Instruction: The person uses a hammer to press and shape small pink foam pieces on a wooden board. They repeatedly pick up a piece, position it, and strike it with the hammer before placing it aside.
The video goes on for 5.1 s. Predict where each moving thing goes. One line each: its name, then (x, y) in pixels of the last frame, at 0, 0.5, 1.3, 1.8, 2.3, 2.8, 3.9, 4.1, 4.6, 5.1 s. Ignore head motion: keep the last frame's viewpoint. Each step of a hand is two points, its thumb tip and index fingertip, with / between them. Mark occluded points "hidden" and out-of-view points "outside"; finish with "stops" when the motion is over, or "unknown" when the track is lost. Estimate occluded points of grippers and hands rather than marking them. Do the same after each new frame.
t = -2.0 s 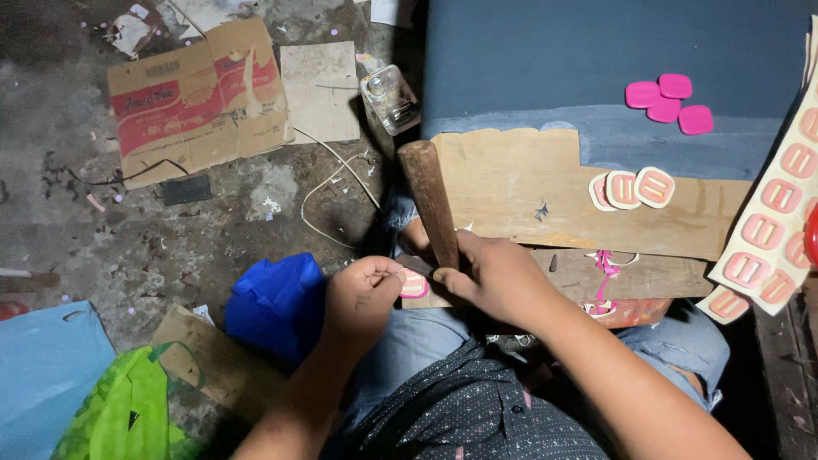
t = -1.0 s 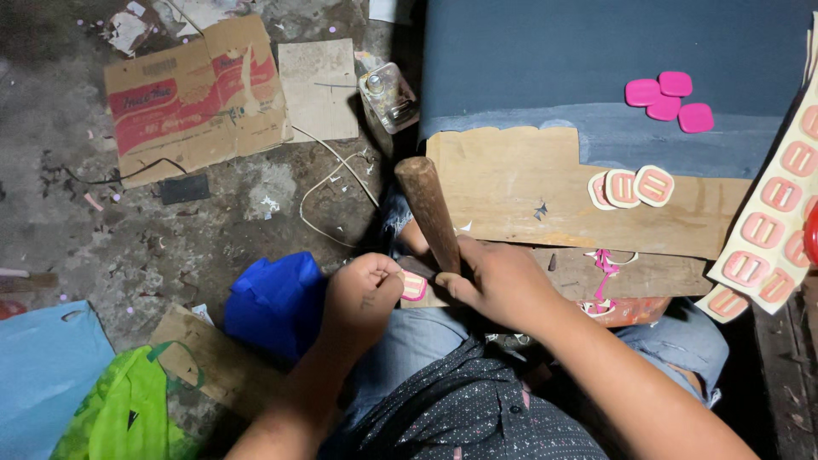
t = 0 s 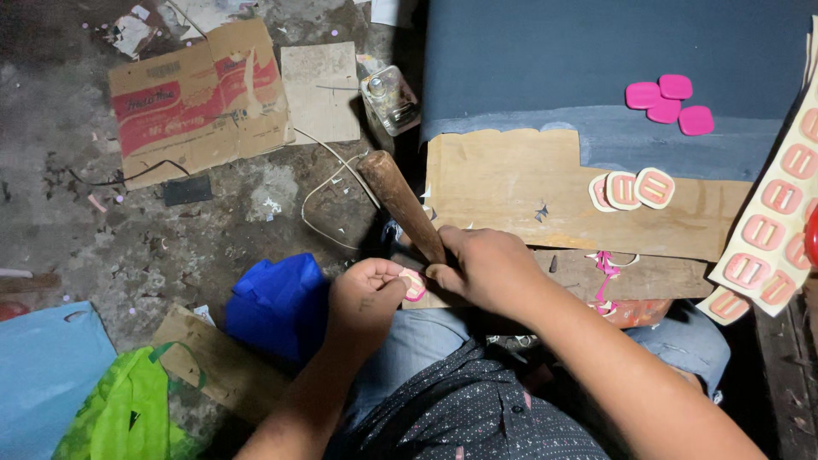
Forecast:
wooden-handled hammer: (412, 221) (405, 220) (433, 234) (602, 316) (575, 307) (531, 303) (558, 288) (565, 302) (529, 305) (528, 307)
pink foam piece with cream backing: (410, 285) (413, 286) (420, 288) (444, 291) (472, 287) (477, 287) (475, 286) (479, 283) stops
left hand: (406, 282)/(410, 276) (403, 283)/(409, 282) (411, 288)/(406, 283) (438, 292)/(433, 291) (478, 309)/(474, 293) (477, 313)/(479, 294) (479, 306)/(472, 300) (486, 301)/(474, 279) (501, 302)/(482, 262) (484, 299)/(476, 272)
right hand: (433, 274)/(447, 250) (436, 275)/(448, 250) (459, 284)/(457, 256) (581, 307)/(570, 266) (562, 336)/(553, 279) (528, 336)/(531, 300) (549, 316)/(557, 281) (553, 325)/(556, 298) (526, 329)/(529, 296) (534, 330)/(529, 296)

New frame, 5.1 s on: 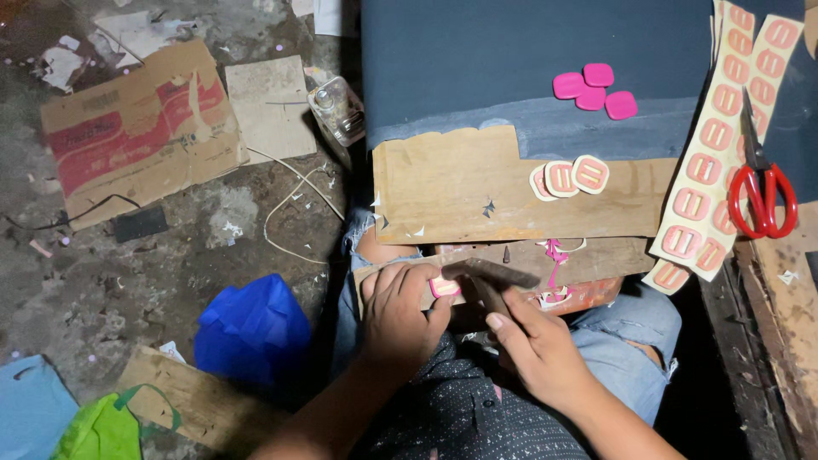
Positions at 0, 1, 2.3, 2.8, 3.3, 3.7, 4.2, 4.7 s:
wooden-handled hammer: (493, 300) (504, 301) (494, 288) (508, 307) (545, 308) (545, 300) (538, 295) (527, 258)
pink foam piece with cream backing: (445, 285) (448, 283) (448, 286) (449, 282) (451, 285) (430, 279) (452, 308) (446, 286)
left hand: (448, 299)/(437, 273) (451, 298)/(444, 269) (458, 294)/(435, 264) (465, 302)/(439, 270) (458, 311)/(455, 281) (438, 287)/(442, 276) (463, 310)/(470, 313) (427, 277)/(449, 283)
right hand: (501, 323)/(494, 290) (511, 321)/(505, 297) (494, 316)/(487, 279) (507, 327)/(501, 313) (532, 327)/(527, 300) (544, 303)/(532, 281) (544, 302)/(526, 280) (530, 287)/(532, 251)

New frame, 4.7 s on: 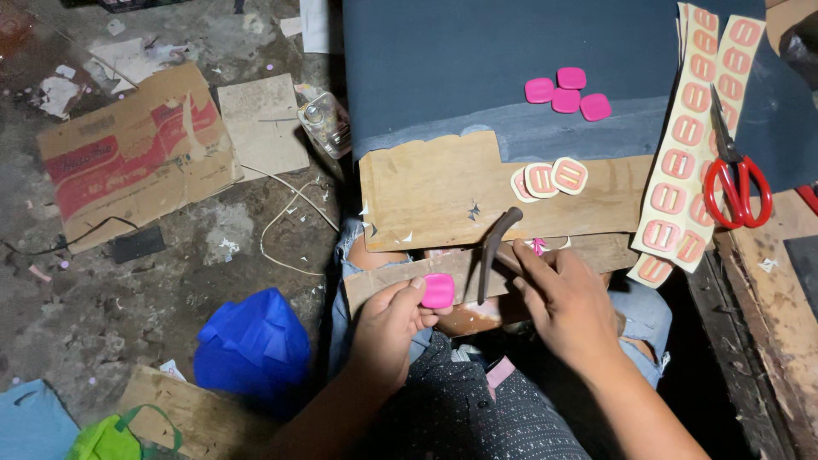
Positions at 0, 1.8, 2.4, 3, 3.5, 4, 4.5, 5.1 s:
wooden-handled hammer: (516, 259) (515, 265) (537, 278) (532, 297) (530, 299) (503, 261) (513, 266) (513, 266)
pink foam piece with cream backing: (437, 290) (421, 293) (417, 296) (427, 291) (430, 279) (422, 269) (489, 249) (591, 107)
left hand: (419, 282)/(441, 287) (427, 301)/(417, 270) (419, 293)/(416, 274) (424, 290)/(425, 280) (425, 276)/(414, 261) (412, 282)/(407, 261) (445, 285)/(442, 264) (429, 269)/(428, 255)
right hand: (521, 287)/(520, 252) (620, 450)/(650, 341) (522, 296)/(521, 256) (527, 306)/(512, 277) (530, 288)/(515, 279) (505, 290)/(501, 246) (494, 260)/(489, 247) (554, 181)/(575, 166)

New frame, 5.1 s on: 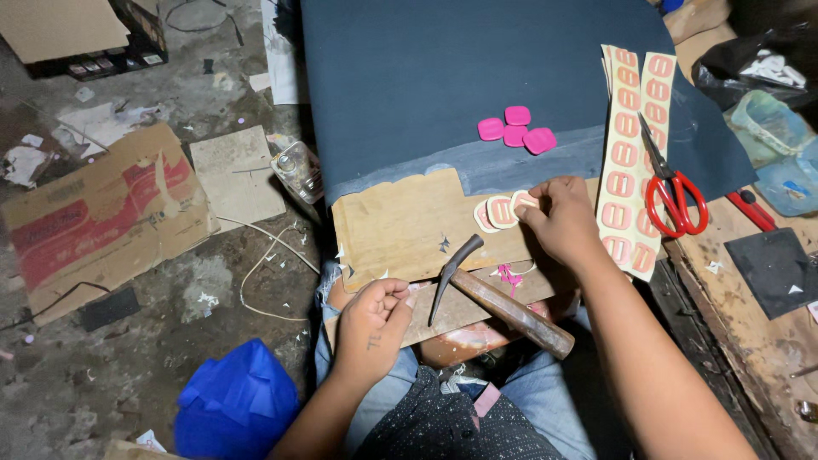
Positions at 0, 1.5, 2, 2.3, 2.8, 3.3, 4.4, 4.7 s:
wooden-handled hammer: (492, 299) (493, 313) (413, 262) (331, 256) (349, 274) (359, 272) (330, 268) (345, 277)
pink foam piece with cream backing: (525, 204) (341, 333) (348, 337) stops
left hand: (409, 303)/(407, 289) (342, 333)/(350, 324) (350, 331)/(352, 320) (350, 334)/(354, 328) (345, 339)/(348, 329) (342, 334)/(344, 327) (340, 336)/(346, 336) (347, 334)/(349, 329)
right hand: (518, 207)/(535, 192) (533, 359)/(525, 311) (409, 299)/(421, 273) (357, 304)/(378, 274) (372, 321)/(393, 295) (374, 325)/(393, 294) (359, 316)/(371, 281) (369, 323)/(386, 290)

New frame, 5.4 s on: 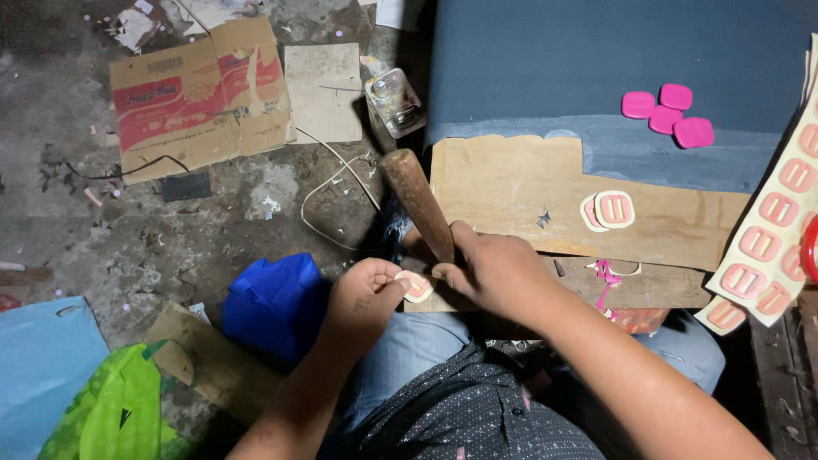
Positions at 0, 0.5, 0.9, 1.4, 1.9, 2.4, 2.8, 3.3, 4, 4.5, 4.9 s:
right hand: (441, 273)/(461, 245) (444, 276)/(459, 247) (434, 269)/(441, 232) (432, 261)/(440, 228) (437, 270)/(453, 241) (440, 274)/(457, 245) (439, 271)/(456, 242) (432, 266)/(452, 238) (445, 279)/(463, 248) (439, 275)/(453, 242) (437, 267)/(450, 237)

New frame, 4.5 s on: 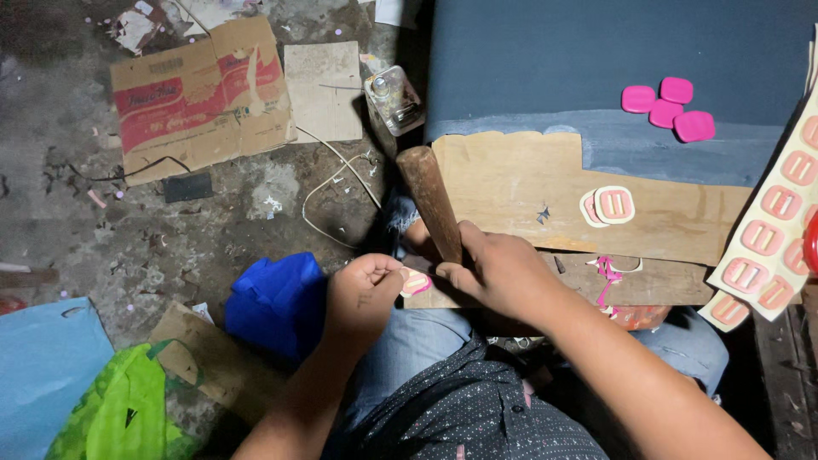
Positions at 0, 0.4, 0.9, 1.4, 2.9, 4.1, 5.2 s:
wooden-handled hammer: (437, 217) (438, 208) (441, 209) (451, 220) (440, 217) (453, 231) (443, 236)
right hand: (439, 272)/(453, 239) (437, 265)/(450, 234) (436, 266)/(448, 235) (441, 273)/(457, 239) (441, 274)/(459, 245) (445, 283)/(462, 258) (437, 282)/(454, 254)

